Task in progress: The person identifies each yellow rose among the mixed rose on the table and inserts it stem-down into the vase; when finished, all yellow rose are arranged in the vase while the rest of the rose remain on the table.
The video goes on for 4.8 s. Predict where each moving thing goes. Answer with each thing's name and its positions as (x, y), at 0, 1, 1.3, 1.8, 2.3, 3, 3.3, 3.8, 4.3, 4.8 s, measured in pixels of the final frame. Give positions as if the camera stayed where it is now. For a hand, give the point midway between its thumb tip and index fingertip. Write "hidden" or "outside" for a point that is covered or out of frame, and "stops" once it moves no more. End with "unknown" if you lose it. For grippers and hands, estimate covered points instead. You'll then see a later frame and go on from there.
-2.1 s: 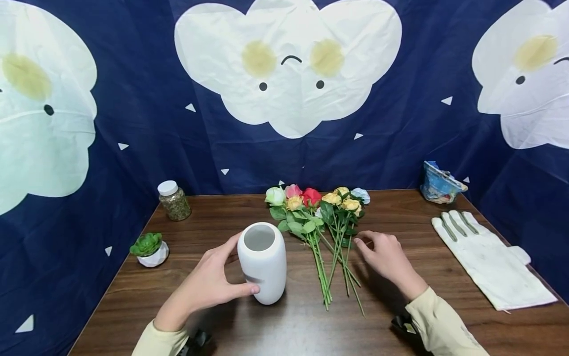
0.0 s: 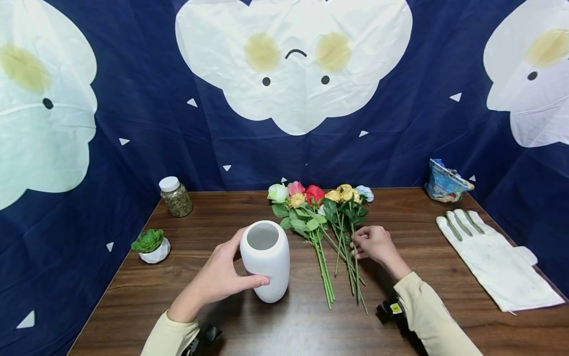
yellow rose: (352, 225) (355, 212) (357, 202) (366, 195) (371, 190) (375, 188) (373, 187) (359, 160) (349, 142) (331, 133)
right hand: (346, 240) (348, 224) (350, 217) (353, 211) (357, 210) (359, 206) (356, 205) (340, 176) (325, 160) (306, 157)

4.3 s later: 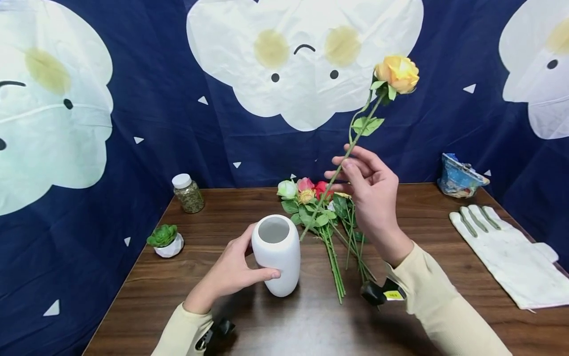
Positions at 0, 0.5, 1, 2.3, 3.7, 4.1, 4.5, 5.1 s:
yellow rose: (358, 135) (340, 126) (323, 133) (280, 232) stops
right hand: (335, 154) (315, 151) (299, 163) (305, 207) (351, 207) (347, 214) (346, 221) (345, 225)

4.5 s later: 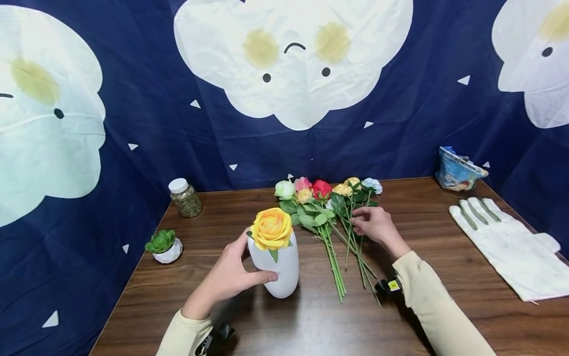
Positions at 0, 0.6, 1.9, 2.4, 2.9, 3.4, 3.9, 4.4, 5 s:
yellow rose: (350, 215) (350, 214) (358, 210) (359, 200) (359, 190) (357, 175) (359, 168) (364, 161) (366, 158)
right hand: (344, 219) (343, 224) (353, 222) (353, 214) (352, 204) (350, 196) (350, 191) stops

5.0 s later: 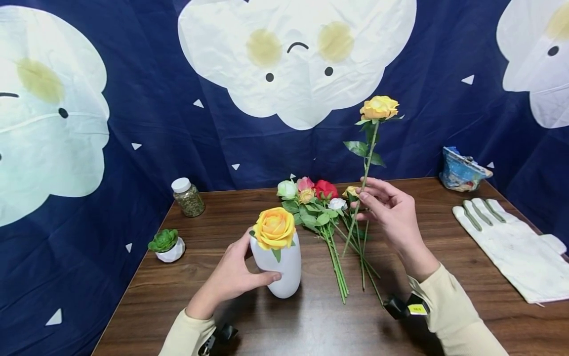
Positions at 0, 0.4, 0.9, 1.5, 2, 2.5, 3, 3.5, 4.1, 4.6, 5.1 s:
yellow rose: (370, 157) (373, 155) (351, 134) (329, 112) (313, 113) (289, 127) (268, 146) (264, 174) (251, 209) stops
right hand: (355, 189) (354, 188) (329, 166) (309, 150) (294, 155) (279, 173) (269, 190) (273, 200) (358, 186) (381, 181) (369, 195)

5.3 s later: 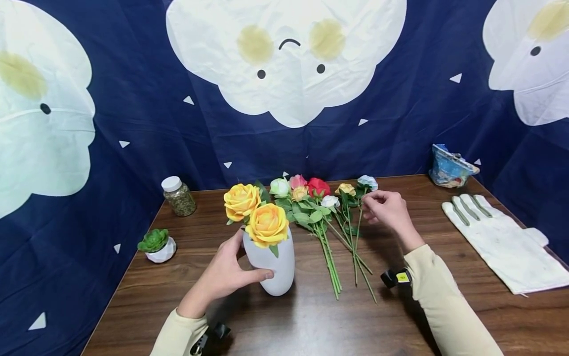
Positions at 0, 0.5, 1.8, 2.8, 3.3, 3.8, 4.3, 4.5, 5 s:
yellow rose: (349, 222) (349, 222) (350, 222) (351, 220) (355, 209) (353, 194) (352, 185) (355, 180) (356, 171)
right hand: (356, 200) (344, 216) (345, 230) (345, 223) (347, 213) (343, 203) (344, 195) (345, 191) (343, 186)

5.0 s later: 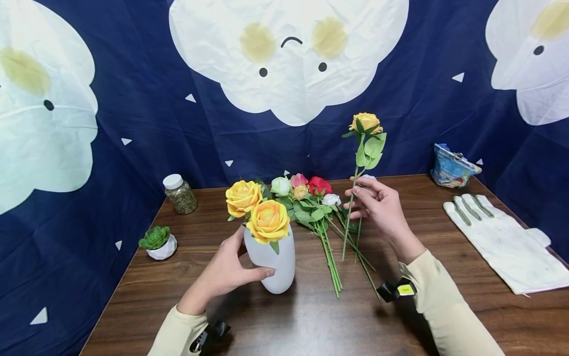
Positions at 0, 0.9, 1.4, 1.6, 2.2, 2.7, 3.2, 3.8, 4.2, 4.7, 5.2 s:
yellow rose: (357, 169) (352, 157) (341, 120) (343, 114) (319, 112) (288, 140) (278, 156) (279, 189) stops
right hand: (345, 185) (337, 178) (322, 144) (322, 135) (298, 141) (275, 177) (270, 199) (336, 198) (367, 182) (345, 196) (332, 213)

